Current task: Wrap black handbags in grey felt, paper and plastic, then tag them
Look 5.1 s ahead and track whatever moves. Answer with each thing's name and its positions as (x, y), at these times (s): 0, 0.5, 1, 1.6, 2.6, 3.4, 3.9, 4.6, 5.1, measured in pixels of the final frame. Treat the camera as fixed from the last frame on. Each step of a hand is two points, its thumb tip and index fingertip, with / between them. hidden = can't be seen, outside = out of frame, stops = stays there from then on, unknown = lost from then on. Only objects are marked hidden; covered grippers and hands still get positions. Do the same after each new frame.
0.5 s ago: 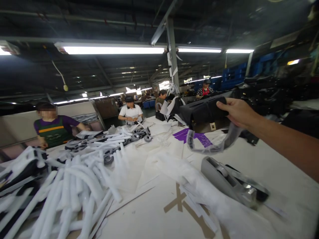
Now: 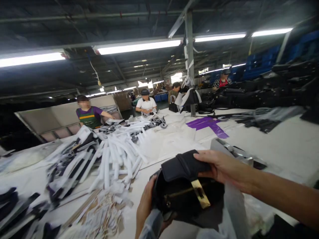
black handbag with gold clasp: (188, 189) (170, 214) (166, 209) (176, 208) (175, 212) hidden hidden (176, 209) (176, 210)
translucent white paper sheet: hidden hidden hidden hidden hidden (153, 145) (151, 146) (174, 209) (174, 211)
right hand: (192, 156)/(190, 155) (187, 169)/(183, 163) (194, 207)/(180, 193) (199, 220)/(181, 217) (166, 204)/(178, 212) (157, 145)/(159, 144) (164, 158)/(161, 154) (191, 232)/(168, 217) (187, 237)/(168, 220)

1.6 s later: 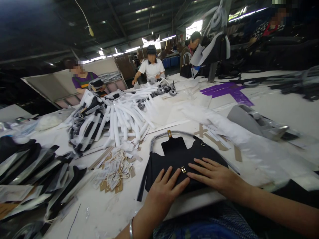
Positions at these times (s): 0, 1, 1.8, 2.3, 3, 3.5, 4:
translucent white paper sheet: hidden hidden (160, 113) (159, 109) (181, 168) stops
right hand: (205, 178)/(188, 175) (174, 164)/(185, 171) (165, 113)/(168, 112) (175, 122)/(171, 118) (196, 186)/(175, 173) (191, 188)/(175, 176) (195, 173)/(184, 167)

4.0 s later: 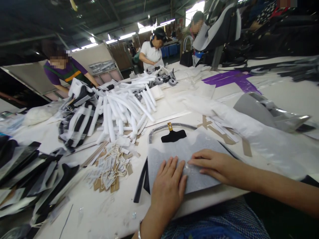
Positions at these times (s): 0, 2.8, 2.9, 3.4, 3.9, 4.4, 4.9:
black handbag with gold clasp: (187, 165) (178, 152) (179, 151) (184, 159) (186, 163) (187, 166) (184, 166)
translucent white paper sheet: (185, 165) (174, 138) (174, 138) (180, 148) (189, 163) (192, 170) (188, 177)
left hand: (183, 176)/(184, 162) (169, 147)/(169, 145) (169, 146)/(170, 146) (190, 182)/(183, 155) (192, 189)/(186, 160) stops
right hand: (200, 170)/(187, 163) (188, 140)/(182, 142) (188, 140)/(183, 145) (197, 169)/(184, 150) (184, 141)/(178, 134) (178, 138)/(172, 135) (188, 160)/(178, 149)

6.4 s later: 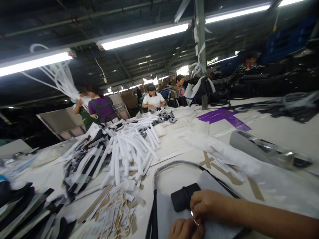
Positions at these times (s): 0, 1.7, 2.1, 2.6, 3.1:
white rectangular foam pad: hidden (191, 129) (188, 214) (192, 219) (191, 218)
right hand: (196, 219)/(194, 222) (200, 132)/(194, 131) (212, 211)/(191, 207) (216, 221)/(194, 217) (214, 225)/(195, 217)

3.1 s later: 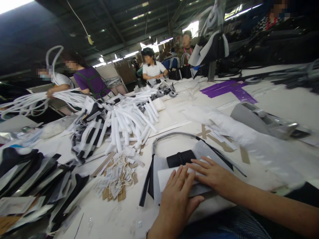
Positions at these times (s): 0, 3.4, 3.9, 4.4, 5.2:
translucent white paper sheet: (185, 179) (185, 179) (185, 179) (194, 180) (194, 179)
white rectangular foam pad: (182, 176) hidden hidden (188, 171) (187, 174)
white foam tube: hidden hidden (203, 207) (207, 193) hidden

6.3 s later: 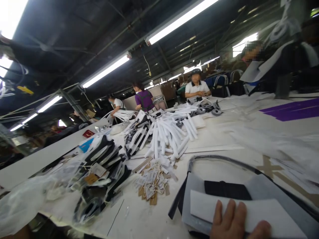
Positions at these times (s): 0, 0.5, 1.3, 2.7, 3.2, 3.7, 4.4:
black handbag with gold clasp: (237, 212) (229, 207) (228, 195) (231, 203) (240, 214) stops
translucent white paper sheet: (237, 215) (213, 203) (205, 187) (229, 209) (242, 220) stops
white rectangular foam pad: (239, 214) (218, 202) (210, 191) (227, 202) (237, 213) stops
strip of clear tape: hidden hidden hidden (307, 183) hidden hidden (245, 169)
left hand: (247, 227)/(260, 225) (237, 228)/(242, 207) (215, 207)/(224, 190) (248, 223)/(256, 210) (262, 236)/(268, 224) (264, 238)/(269, 224) (261, 238)/(267, 223)

